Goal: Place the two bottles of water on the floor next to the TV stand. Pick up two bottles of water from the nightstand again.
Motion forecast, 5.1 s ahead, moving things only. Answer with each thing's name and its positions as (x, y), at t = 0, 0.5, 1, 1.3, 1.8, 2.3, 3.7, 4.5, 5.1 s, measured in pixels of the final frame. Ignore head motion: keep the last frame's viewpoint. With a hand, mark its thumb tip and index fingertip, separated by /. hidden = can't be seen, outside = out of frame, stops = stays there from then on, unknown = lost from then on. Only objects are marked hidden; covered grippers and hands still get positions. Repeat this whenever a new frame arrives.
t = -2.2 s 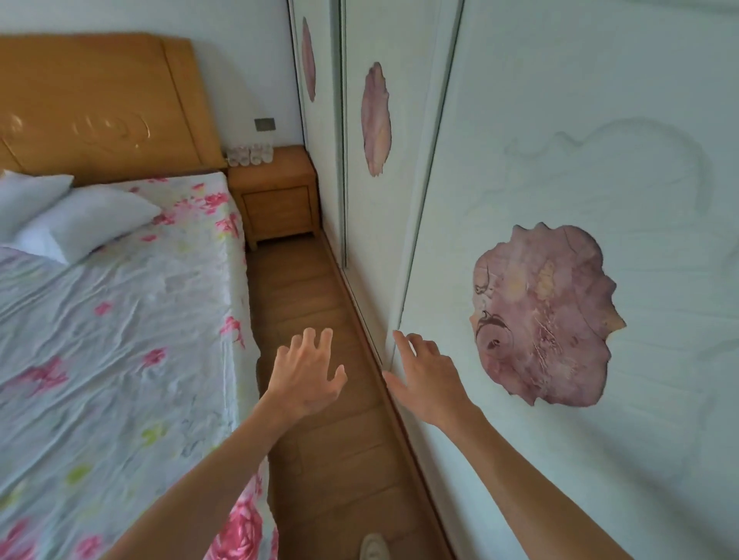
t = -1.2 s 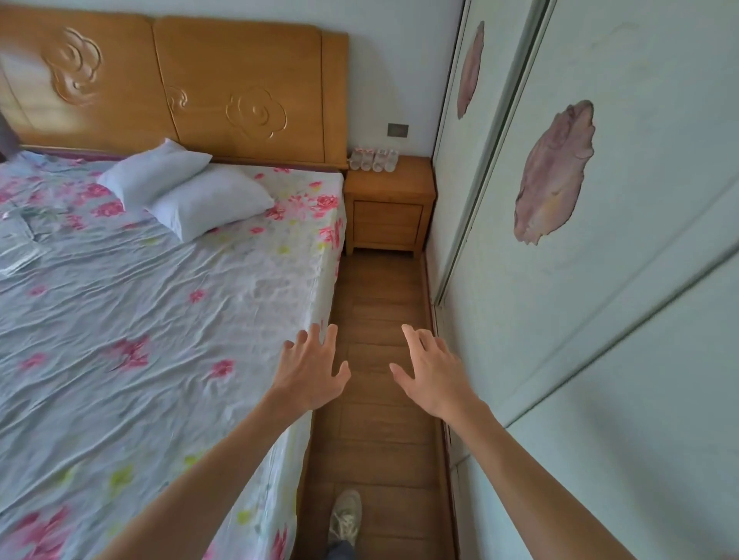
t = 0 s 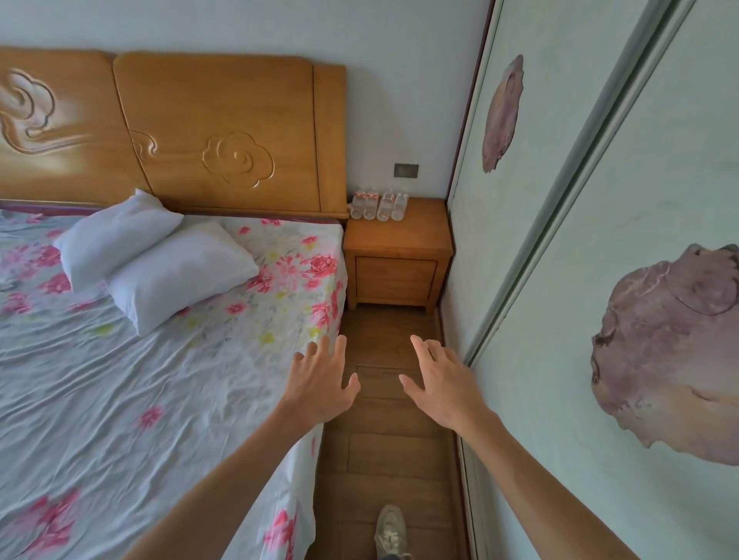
left hand: (360, 369)/(343, 330) (377, 290)/(360, 265) (374, 246)/(360, 227) (374, 212)/(363, 201) (375, 183)/(366, 175) (381, 167)/(373, 160) (383, 159)/(377, 154) (394, 203)/(384, 192) (396, 209)/(381, 195)
right hand: (398, 370)/(413, 328) (401, 299)/(408, 269) (403, 255)/(411, 233) (402, 223)/(411, 206) (398, 192)/(409, 179) (400, 170)/(407, 158) (398, 172)/(405, 168) (393, 199)/(408, 197) (394, 202)/(409, 199)

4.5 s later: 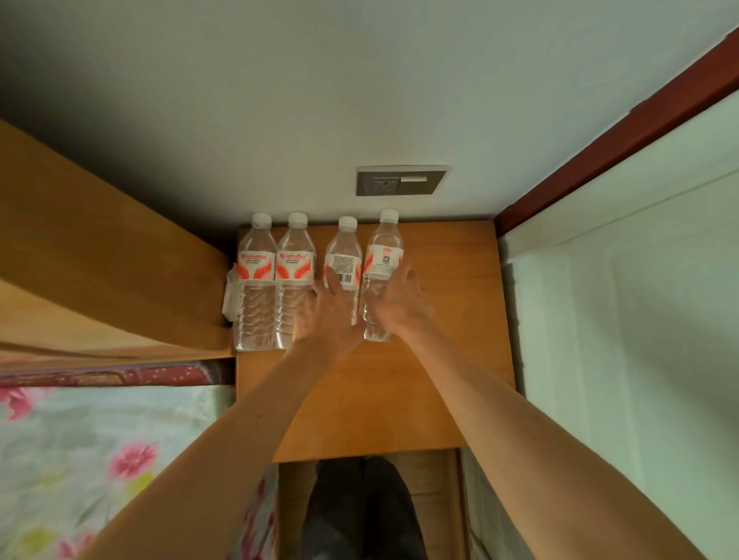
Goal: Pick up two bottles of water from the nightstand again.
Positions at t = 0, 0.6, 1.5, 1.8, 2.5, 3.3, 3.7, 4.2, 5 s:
clear water bottle with white cap and red-white label: (343, 275) (345, 274) (351, 273) (337, 269) (192, 274) hidden hidden hidden hidden
clear water bottle with white cap and red-white label: (382, 274) (386, 277) (399, 289) (409, 293) (353, 271) hidden hidden hidden hidden
left hand: (364, 315)/(327, 263) (369, 304)/(321, 251) (379, 288)/(321, 240) (372, 293)/(302, 224) (251, 309)/(17, 208) unknown
right hand: (358, 288)/(401, 258) (361, 283)/(403, 253) (366, 296)/(408, 275) (370, 305)/(414, 275) (284, 334)/(354, 202) unknown

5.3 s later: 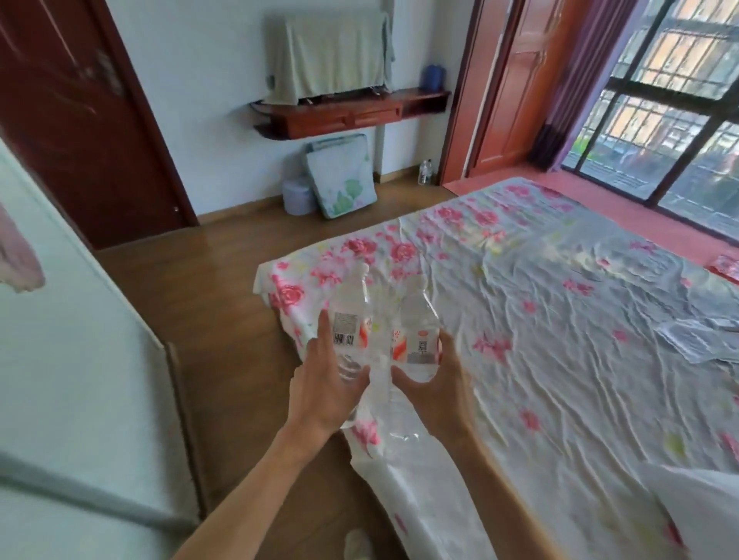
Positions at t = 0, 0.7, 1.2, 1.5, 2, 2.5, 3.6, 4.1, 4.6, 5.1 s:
clear water bottle with white cap and red-white label: (350, 338) (261, 268) (201, 243) (170, 221) (149, 194) (151, 158) (148, 109) (155, 101) (201, 94) (256, 82)
clear water bottle with white cap and red-white label: (415, 357) (314, 270) (252, 242) (218, 217) (197, 195) (191, 158) (178, 114) (182, 103) (223, 96) (276, 92)
left hand: (387, 361)/(327, 300) (294, 274)/(233, 248) (229, 253)/(173, 224) (197, 230)/(145, 203) (173, 204)/(125, 178) (172, 165)/(131, 146) (162, 117)/(132, 95) (165, 109)/(144, 87) (209, 102)/(191, 83) (263, 89)/(252, 72)
right hand: (385, 366)/(423, 328) (295, 283)/(317, 247) (236, 252)/(256, 224) (201, 224)/(224, 201) (183, 201)/(202, 180) (180, 163)/(195, 149) (169, 118)/(183, 109) (173, 106)/(188, 100) (214, 98)/(229, 93) (268, 92)/(284, 87)

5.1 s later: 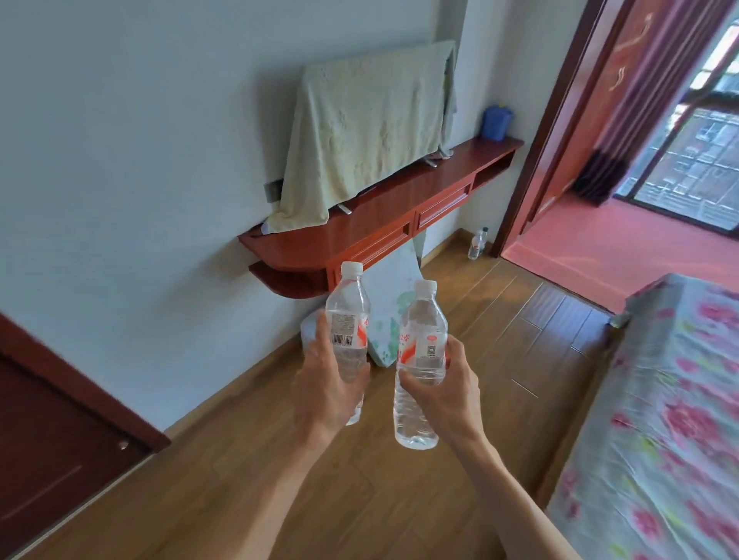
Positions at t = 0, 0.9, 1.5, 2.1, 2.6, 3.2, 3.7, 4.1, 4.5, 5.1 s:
clear water bottle with white cap and red-white label: (348, 338) (506, 235) (552, 203) (586, 169) (589, 153) (579, 128) (568, 123) (557, 118) (536, 142) (514, 188)
clear water bottle with white cap and red-white label: (420, 363) (560, 254) (601, 218) (632, 175) (628, 154) (606, 127) (590, 123) (573, 125) (553, 140) (524, 186)
left hand: (375, 358)/(325, 307) (516, 266)/(495, 221) (557, 232)/(542, 191) (587, 195)/(573, 162) (593, 175)/(576, 148) (584, 147)/(569, 129) (577, 137)/(554, 125) (565, 130)/(538, 126) (543, 153)/(521, 149) (520, 195)/(501, 195)
right hand: (397, 372)/(435, 336) (535, 261)/(571, 253) (580, 224)/(611, 222) (609, 188)/(636, 177) (610, 164)/(630, 160) (593, 134)/(608, 135) (578, 133)/(589, 128) (563, 140)/(568, 129) (549, 155)/(547, 146) (524, 199)/(521, 190)

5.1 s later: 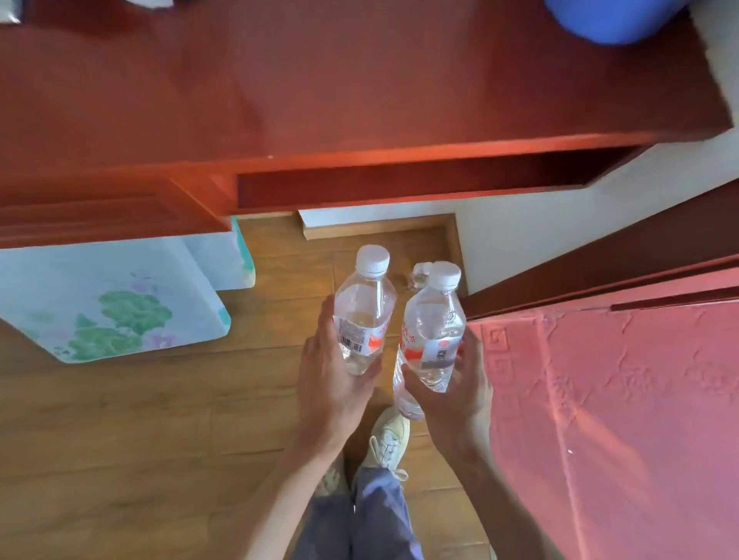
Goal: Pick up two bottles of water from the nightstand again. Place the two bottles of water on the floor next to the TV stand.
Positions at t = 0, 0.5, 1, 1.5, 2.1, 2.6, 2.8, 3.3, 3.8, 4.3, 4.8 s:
clear water bottle with white cap and red-white label: (363, 324) (346, 306) (357, 280) (364, 276) (367, 277) (368, 279) (368, 279) (368, 279) (368, 279) (368, 279) hidden
clear water bottle with white cap and red-white label: (430, 341) (394, 310) (391, 284) (391, 278) (390, 278) (390, 281) (390, 281) (390, 281) (390, 281) (390, 281) hidden
left hand: (394, 349)/(341, 294) (365, 323)/(334, 302) (373, 291)/(347, 280) (381, 284)/(356, 275) (383, 285)/(360, 276) (378, 296)/(355, 282) (364, 316)/(348, 305) (342, 371)/(327, 339) (249, 440)/(230, 372) outside unknown
right hand: (400, 371)/(445, 328) (381, 325)/(413, 297) (382, 294)/(404, 279) (382, 285)/(403, 272) (381, 283)/(403, 272) (387, 294)/(407, 280) (392, 315)/(404, 307) (377, 366)/(385, 343) (296, 416)/(311, 366) outside unknown

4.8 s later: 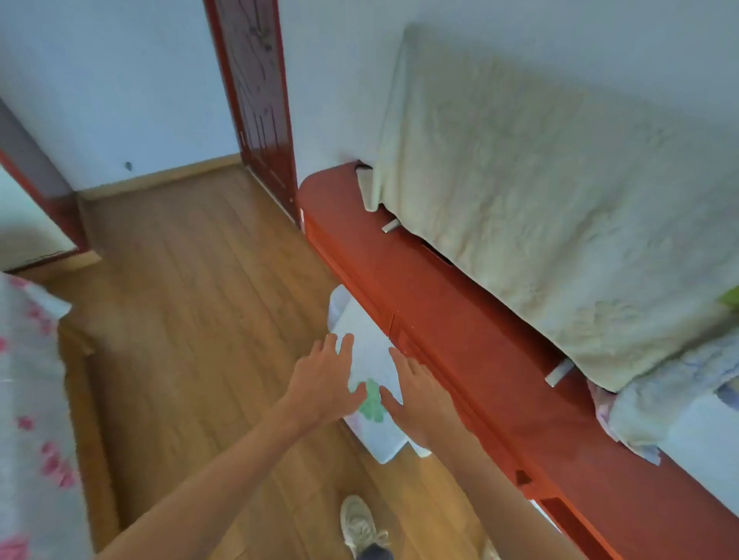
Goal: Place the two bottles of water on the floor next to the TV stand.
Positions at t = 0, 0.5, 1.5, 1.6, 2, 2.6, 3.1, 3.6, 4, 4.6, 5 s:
left hand: (368, 379)/(352, 333) (263, 298)/(230, 268) (28, 221)/outside (13, 211)/outside outside outside outside outside outside outside outside
right hand: (381, 379)/(391, 340) (295, 278)/(293, 245) (60, 213)/(56, 183) (45, 203)/(41, 173) (11, 176)/(3, 152) outside outside outside outside outside outside

